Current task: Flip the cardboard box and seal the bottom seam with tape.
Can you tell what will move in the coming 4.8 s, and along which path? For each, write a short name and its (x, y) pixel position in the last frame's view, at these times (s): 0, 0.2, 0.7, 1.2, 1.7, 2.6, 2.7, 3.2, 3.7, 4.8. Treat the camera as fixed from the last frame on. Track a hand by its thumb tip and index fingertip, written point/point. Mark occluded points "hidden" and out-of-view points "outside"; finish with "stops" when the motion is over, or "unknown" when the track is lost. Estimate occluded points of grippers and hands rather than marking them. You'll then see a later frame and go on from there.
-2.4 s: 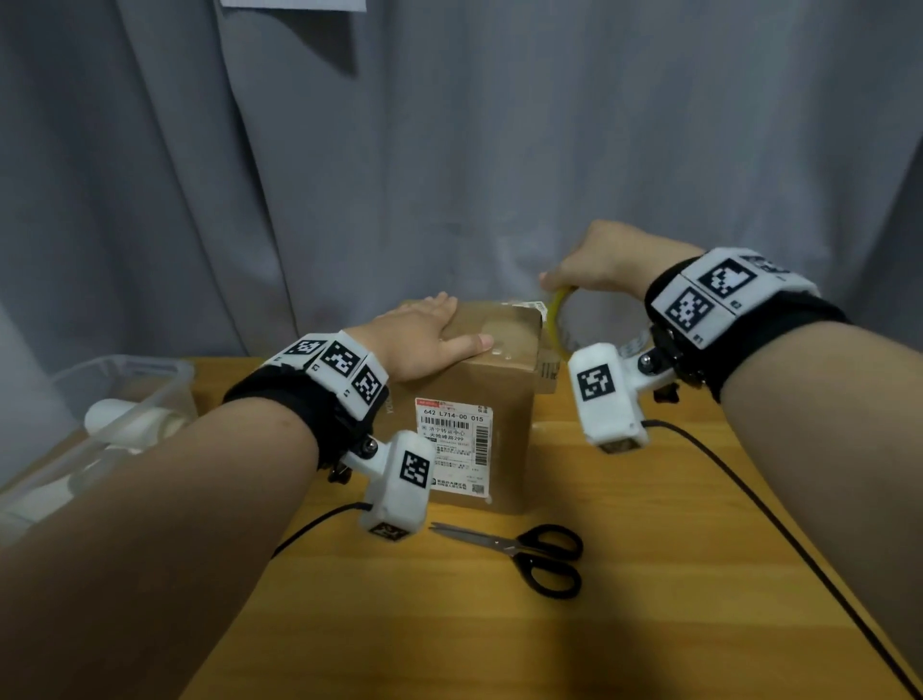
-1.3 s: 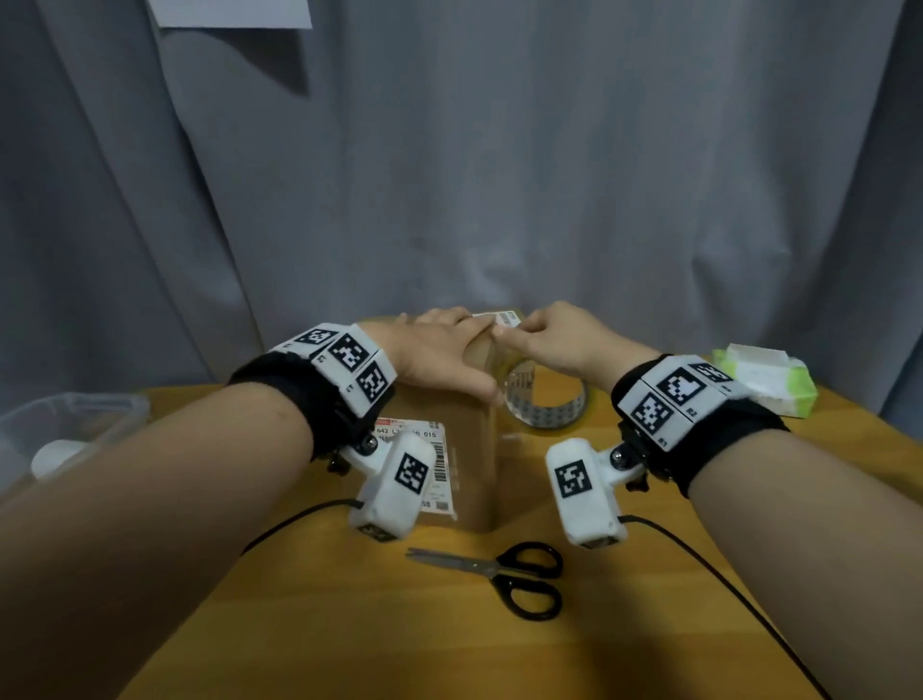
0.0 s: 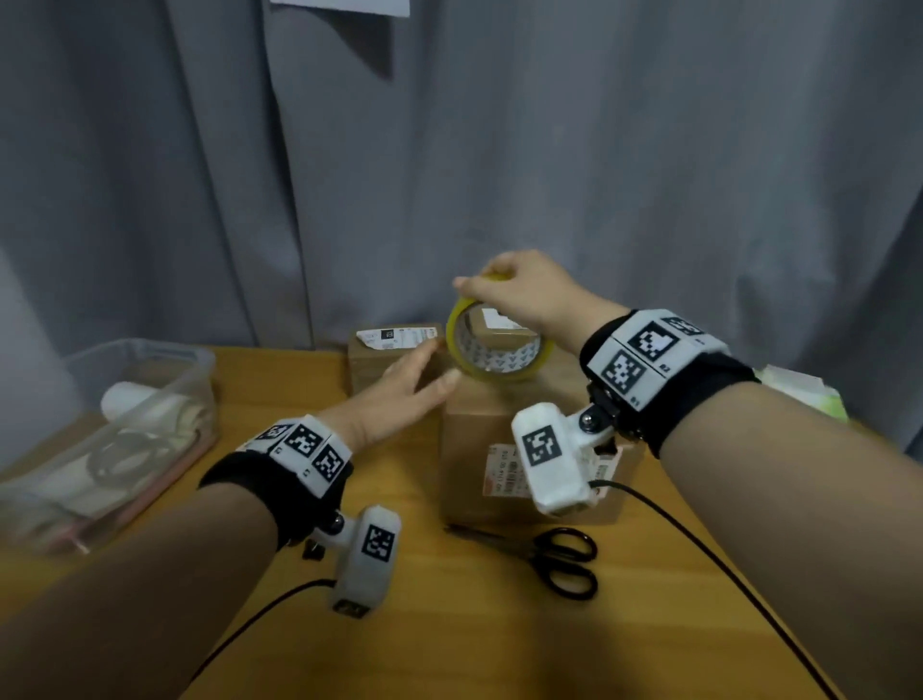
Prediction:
large cardboard box with shipping label: (531, 440) (524, 441) (555, 458) (543, 464) (548, 461) (555, 466) (553, 460) (472, 438) (482, 434) (488, 435)
yellowish roll of clear tape: (499, 335) (495, 335) (586, 344) (577, 348) (579, 347) (629, 364) (628, 359) (517, 339) (601, 355) (624, 424)
left hand: (480, 370)/(451, 335) (483, 380)/(463, 347) (490, 384)/(478, 347) (502, 386)/(498, 359) (553, 404)/(508, 351) (585, 427)/(543, 364) (573, 430)/(537, 361) (522, 395)/(468, 355) (525, 399)/(472, 341) (556, 416)/(527, 356)
right hand: (455, 272)/(474, 283) (459, 276)/(471, 288) (522, 311)/(545, 319) (522, 298)/(545, 308) (531, 301)/(543, 307) (584, 301)/(588, 315) (578, 295)/(590, 308) (494, 274)/(493, 288) (554, 308)/(571, 326) (555, 367)/(574, 387)

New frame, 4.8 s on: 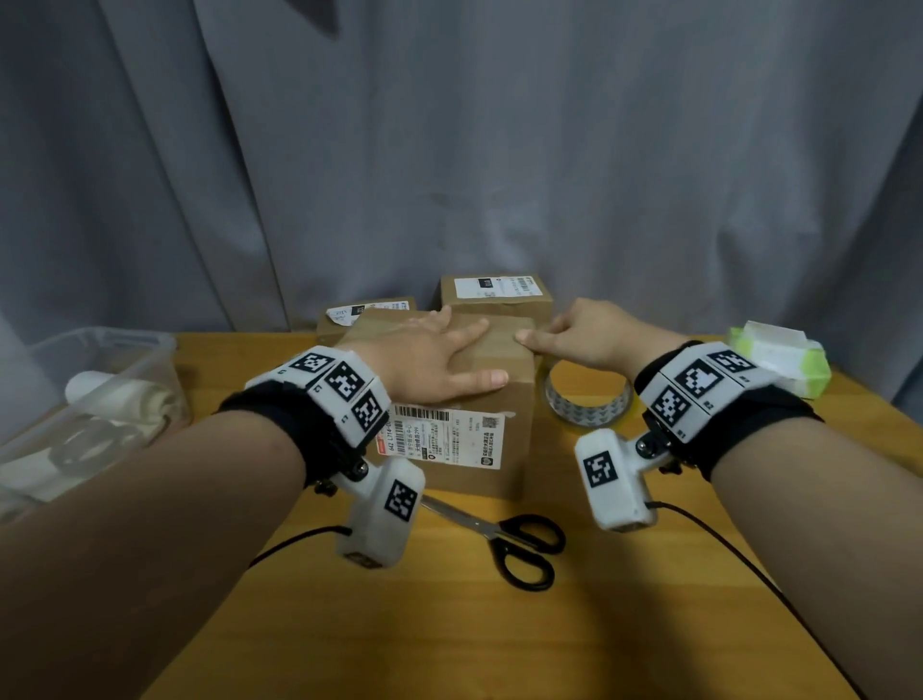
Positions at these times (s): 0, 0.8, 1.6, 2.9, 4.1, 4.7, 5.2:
large cardboard box with shipping label: (444, 404) (473, 407) (432, 373) (473, 393) (479, 374) (482, 372) (497, 381)
yellowish roll of clear tape: (587, 387) (584, 371) (447, 234) (506, 258) (587, 261) (605, 341) (609, 350)
left hand: (507, 380)/(486, 322) (542, 409)/(547, 321) (430, 327)/(393, 252) (502, 343)/(441, 279) (514, 342)/(470, 271) (524, 337)/(490, 275) (562, 363)/(563, 273)
right hand: (513, 332)/(538, 352) (603, 316)/(600, 339) (411, 142)/(457, 175) (451, 189)/(493, 211) (523, 228)/(555, 232) (536, 292)/(555, 310) (548, 291)/(567, 316)

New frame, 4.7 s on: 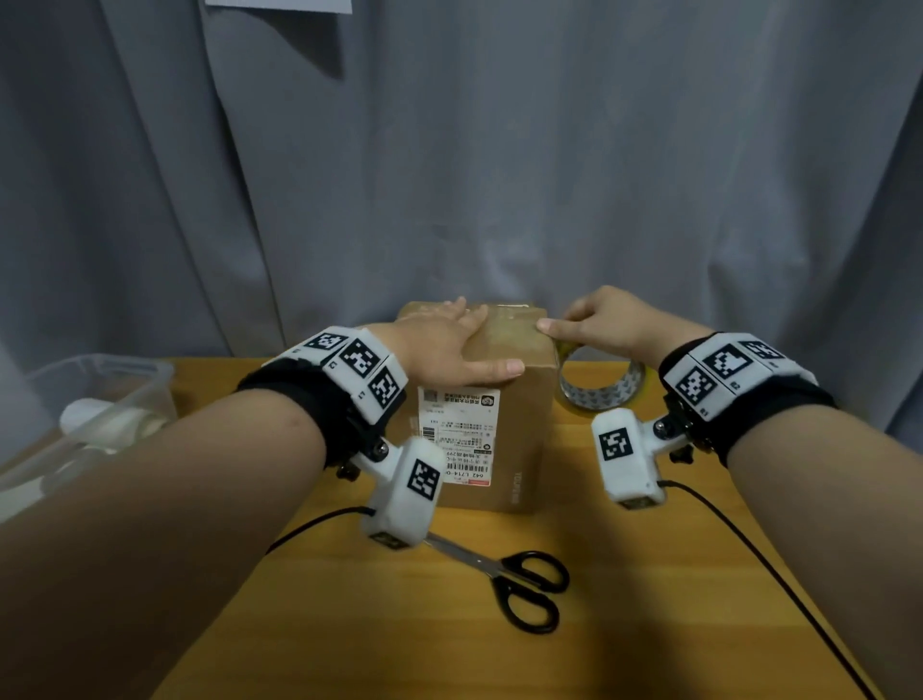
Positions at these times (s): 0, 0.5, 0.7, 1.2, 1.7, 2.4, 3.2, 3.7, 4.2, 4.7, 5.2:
large cardboard box with shipping label: (479, 404) (492, 413) (496, 412) (443, 411) (386, 413) (411, 422) (431, 433) (428, 437) (439, 431) (413, 440) (417, 435)
yellowish roll of clear tape: (600, 374) (604, 382) (609, 380) (548, 331) (467, 283) (396, 286) (448, 332) (441, 326) (491, 318) (443, 327) (546, 348)
left hand: (520, 371)/(487, 307) (558, 397)/(559, 306) (572, 396)/(561, 311) (520, 365)/(490, 289) (411, 305)/(393, 252) (373, 327)/(371, 295) (365, 388)/(353, 344) (414, 411)/(369, 344) (438, 415)/(388, 343) (438, 426)/(399, 345) (438, 428)/(398, 341)
right hand: (532, 325)/(551, 342) (544, 324)/(563, 349) (568, 320)/(576, 337) (537, 272)/(559, 296) (420, 215)/(475, 235) (336, 223)/(372, 241) (379, 291)/(417, 306) (386, 294)/(409, 289) (480, 264)/(487, 280) (423, 268)/(450, 300) (495, 309)/(541, 318)

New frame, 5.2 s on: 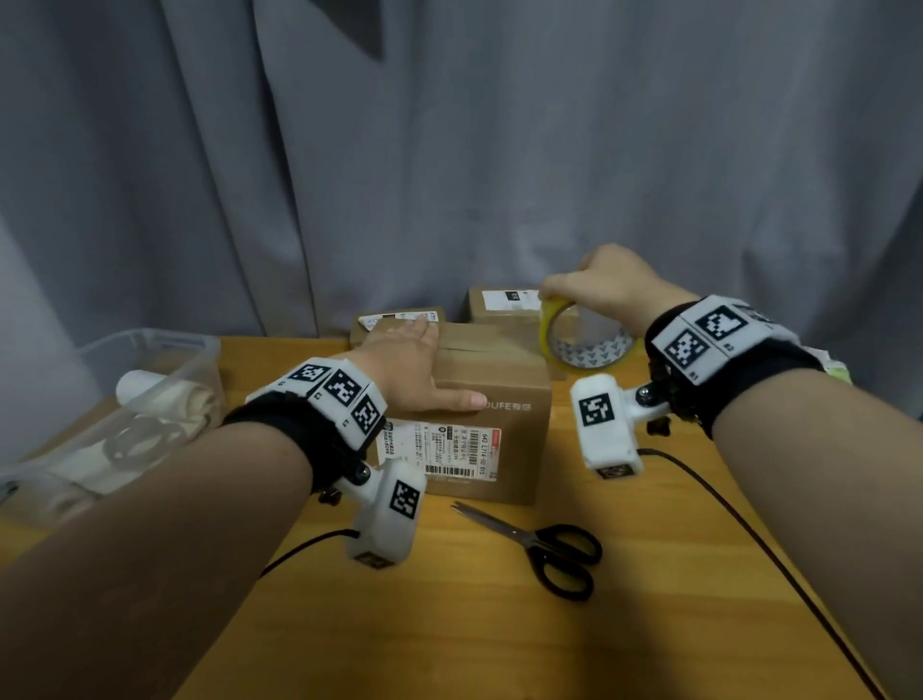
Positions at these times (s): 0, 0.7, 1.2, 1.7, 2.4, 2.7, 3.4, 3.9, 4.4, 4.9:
large cardboard box with shipping label: (459, 411) (465, 407) (464, 408) (494, 400) (480, 444) (506, 457) (533, 433) stops
yellowish roll of clear tape: (588, 329) (603, 374) (601, 393) (554, 428) (426, 470) (392, 466) (434, 438) (426, 423) (425, 430) (424, 416)
black-handled scissors: (532, 541) (532, 541) (532, 541) (532, 541) (528, 543) (511, 553) (541, 510) (480, 326) (518, 321) (558, 440)
left hand: (483, 404)/(438, 321) (523, 411)/(487, 323) (564, 401)/(526, 335) (503, 380)/(525, 356) (476, 427)/(486, 410) (436, 405)/(420, 410) (479, 391)/(455, 390) (473, 377)/(456, 377) (460, 379)/(447, 377) (455, 373)/(438, 371)
right hand: (538, 291)/(584, 300) (547, 338)/(589, 336) (536, 353)/(576, 359) (527, 368)/(540, 380) (558, 533)/(572, 525) (523, 569)/(538, 521) (576, 506)/(578, 489) (473, 358)/(512, 382) (482, 338)/(530, 390) (589, 422)/(594, 486)

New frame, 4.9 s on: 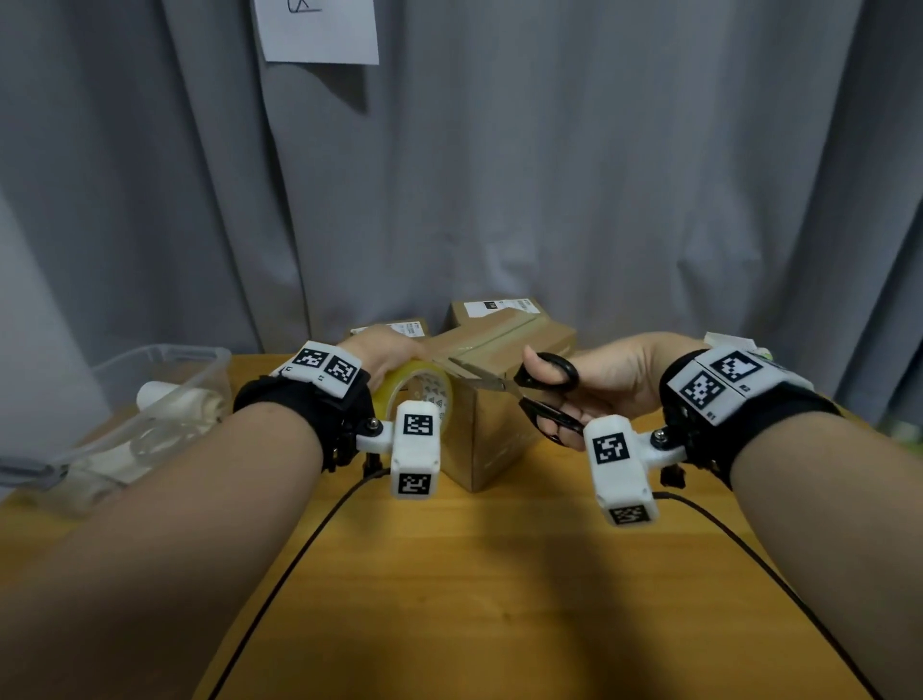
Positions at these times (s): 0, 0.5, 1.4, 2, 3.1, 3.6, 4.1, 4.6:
yellowish roll of clear tape: (412, 395) (409, 401) (407, 399) (409, 411) (393, 413) (400, 416) (402, 422) (389, 426)
black-handled scissors: (511, 385) (480, 397) (472, 386) (502, 381) (484, 505) stops
left hand: (437, 358)/(423, 359) (438, 364)/(424, 363) (437, 360)/(416, 363) (434, 364)/(432, 372) (398, 353)/(400, 359) (406, 359)/(408, 360) (403, 358)/(410, 366) (418, 396)/(419, 378)
right hand: (528, 364)/(544, 427) (493, 368)/(491, 437) (477, 358)/(485, 418) (495, 397)/(526, 419) (495, 315)/(501, 321) (436, 362)/(469, 347) (407, 371)/(419, 378) (419, 378)/(428, 387)

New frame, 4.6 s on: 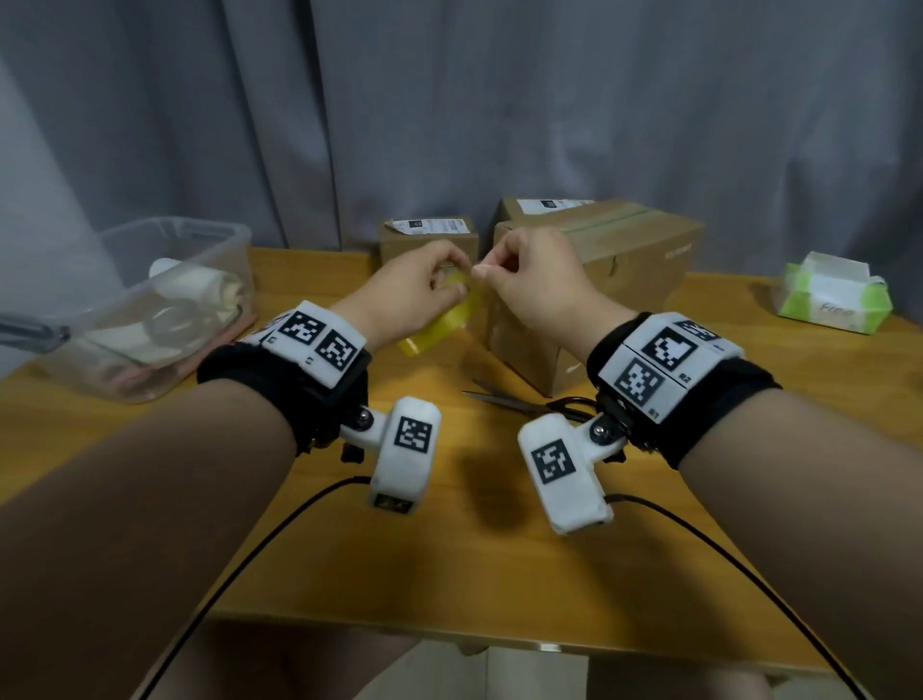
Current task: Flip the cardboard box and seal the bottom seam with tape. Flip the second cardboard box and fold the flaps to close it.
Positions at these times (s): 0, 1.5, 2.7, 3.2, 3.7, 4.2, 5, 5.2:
large cardboard box with shipping label: (598, 281) (598, 281) (621, 305) (612, 277) (645, 267) (668, 305) (719, 256) (709, 247)
yellowish roll of clear tape: (437, 315) (429, 331) (487, 327) (487, 327) (487, 327) (487, 327) hidden hidden
left hand: (471, 283)/(473, 263) (437, 299)/(431, 287) (549, 235)/(538, 233) (544, 254)/(510, 203) (551, 239)/(517, 221) (617, 288)/(610, 273) (549, 244)/(547, 196) (533, 228)/(539, 206)
right hand: (474, 262)/(484, 273) (494, 272)/(493, 270) (672, 232)/(671, 259) (675, 244)/(687, 226) (708, 300)/(721, 250) (669, 275)/(717, 236) (621, 263)/(657, 238) (622, 253)/(657, 228)

